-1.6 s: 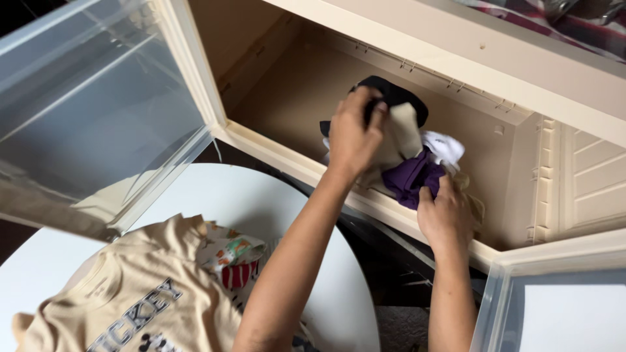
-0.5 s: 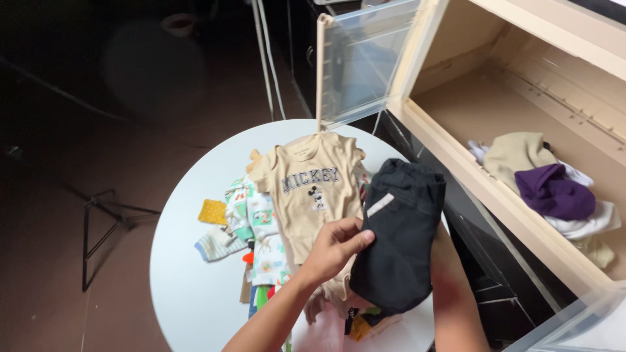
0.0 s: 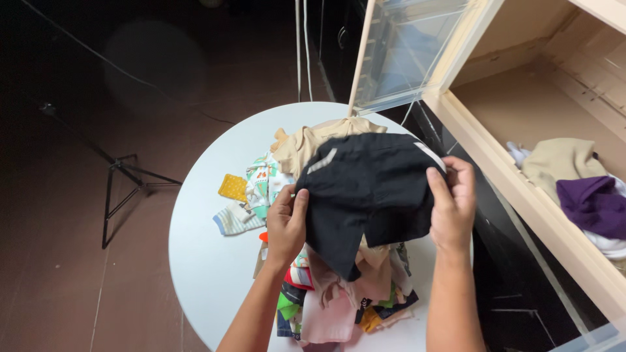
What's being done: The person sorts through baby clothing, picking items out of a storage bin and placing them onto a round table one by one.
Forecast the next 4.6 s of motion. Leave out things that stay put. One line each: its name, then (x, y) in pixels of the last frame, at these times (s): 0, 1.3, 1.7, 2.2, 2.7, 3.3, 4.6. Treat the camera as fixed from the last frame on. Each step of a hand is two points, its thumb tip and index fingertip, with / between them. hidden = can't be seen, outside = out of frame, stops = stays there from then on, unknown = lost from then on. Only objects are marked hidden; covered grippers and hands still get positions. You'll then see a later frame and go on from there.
black baby pants with light pocket trim: (370, 191) (344, 190) (335, 180) (329, 176) (337, 187) stops
purple baby garment: (593, 203) (593, 203) (593, 203) (593, 203) (593, 203) (594, 229) (427, 213)
left hand: (304, 193)/(311, 189) (293, 194)/(288, 189) (330, 183)/(316, 156) (319, 187)/(306, 159) (383, 174)/(385, 139) (556, 226)/(562, 219) (410, 206)/(405, 198)
right hand: (435, 171)/(443, 162) (383, 194)/(408, 168) (338, 189)/(356, 154) (329, 192)/(353, 159) (474, 226)/(473, 216) (545, 263)/(566, 249) (455, 213)/(460, 204)

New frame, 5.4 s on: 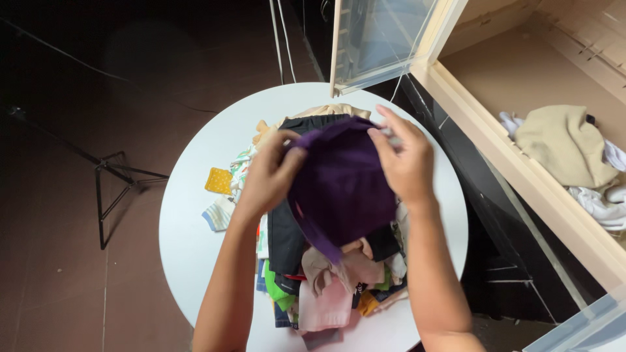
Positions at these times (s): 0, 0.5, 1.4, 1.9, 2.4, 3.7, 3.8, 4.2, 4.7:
purple baby garment: (340, 186) (323, 185) (327, 201) (334, 218) (326, 178) (308, 153) stops
beige ribbed baby hat: (564, 143) (564, 143) (564, 143) (564, 143) (564, 143) (567, 123) (538, 114) (427, 179) (326, 197)
left hand: (311, 163)/(311, 153) (321, 188)/(303, 156) (291, 198)/(278, 162) (280, 181)/(283, 170) (332, 189)/(316, 155) (537, 120)/(531, 128) (500, 105)/(511, 109) (429, 167)/(427, 154) (316, 199)/(296, 171)
right hand: (374, 133)/(378, 108) (331, 182)/(340, 152) (375, 182)/(377, 158) (392, 173)/(397, 168) (334, 202)/(340, 169) (522, 232)/(525, 228) (517, 226)/(517, 220) (479, 176)/(467, 155) (365, 207)/(383, 157)

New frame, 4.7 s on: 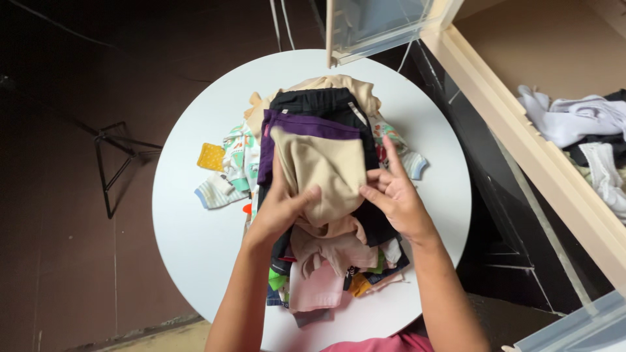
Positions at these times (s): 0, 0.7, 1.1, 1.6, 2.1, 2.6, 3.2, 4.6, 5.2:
beige ribbed baby hat: (325, 176) (324, 171) (324, 162) (295, 173) (295, 173) (295, 173) (295, 173) (295, 173) hidden
white baby tank top: (574, 117) (574, 117) (574, 117) (574, 117) (574, 117) (610, 128) (437, 188) (363, 195) (333, 150)
left hand: (310, 178)/(292, 147) (290, 208)/(294, 182) (292, 157)/(283, 135) (362, 153)/(367, 134) (560, 157)/(565, 150) (562, 149)/(589, 138) (406, 195)/(408, 194) (306, 179)/(324, 184) (296, 78)/(285, 54)
right hand: (362, 189)/(385, 136) (356, 192)/(354, 170) (356, 147)/(364, 131) (422, 178)/(434, 152) (545, 201)/(581, 185) (549, 198)/(578, 189) (464, 184)/(453, 161) (450, 160)/(446, 138) (389, 66)/(400, 40)

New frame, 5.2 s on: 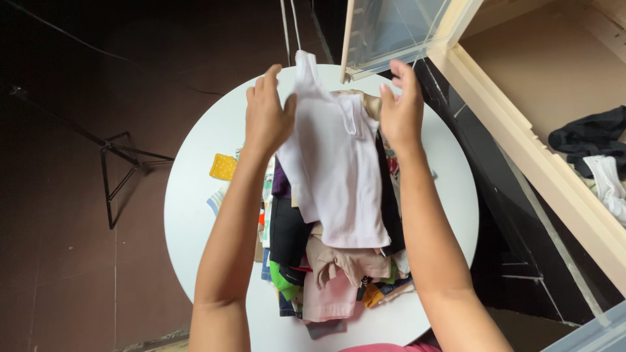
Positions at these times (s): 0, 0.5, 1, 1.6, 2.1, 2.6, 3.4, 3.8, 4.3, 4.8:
white baby tank top: (331, 166) (325, 168) (325, 174) (314, 161) (322, 166) stops
black baby shorts: (592, 137) (592, 137) (592, 137) (592, 137) (592, 137) (592, 137) (604, 134) (516, 192) (430, 207) (377, 204)
left hand: (293, 98)/(282, 75) (294, 189)/(285, 197) (264, 202)/(254, 197) (309, 181)/(295, 151) (307, 170)/(296, 155) (528, 170)/(542, 155) (536, 148)/(581, 120) (489, 172)/(511, 147) (397, 170)/(403, 184) (340, 181)/(353, 188)
right hand: (382, 85)/(392, 61) (366, 198)/(372, 201) (390, 200)/(396, 187) (315, 190)/(322, 153) (359, 206)/(365, 178) (524, 201)/(571, 186) (514, 211)/(574, 193) (540, 207)/(569, 194) (460, 202)/(478, 180) (418, 183)/(429, 156)

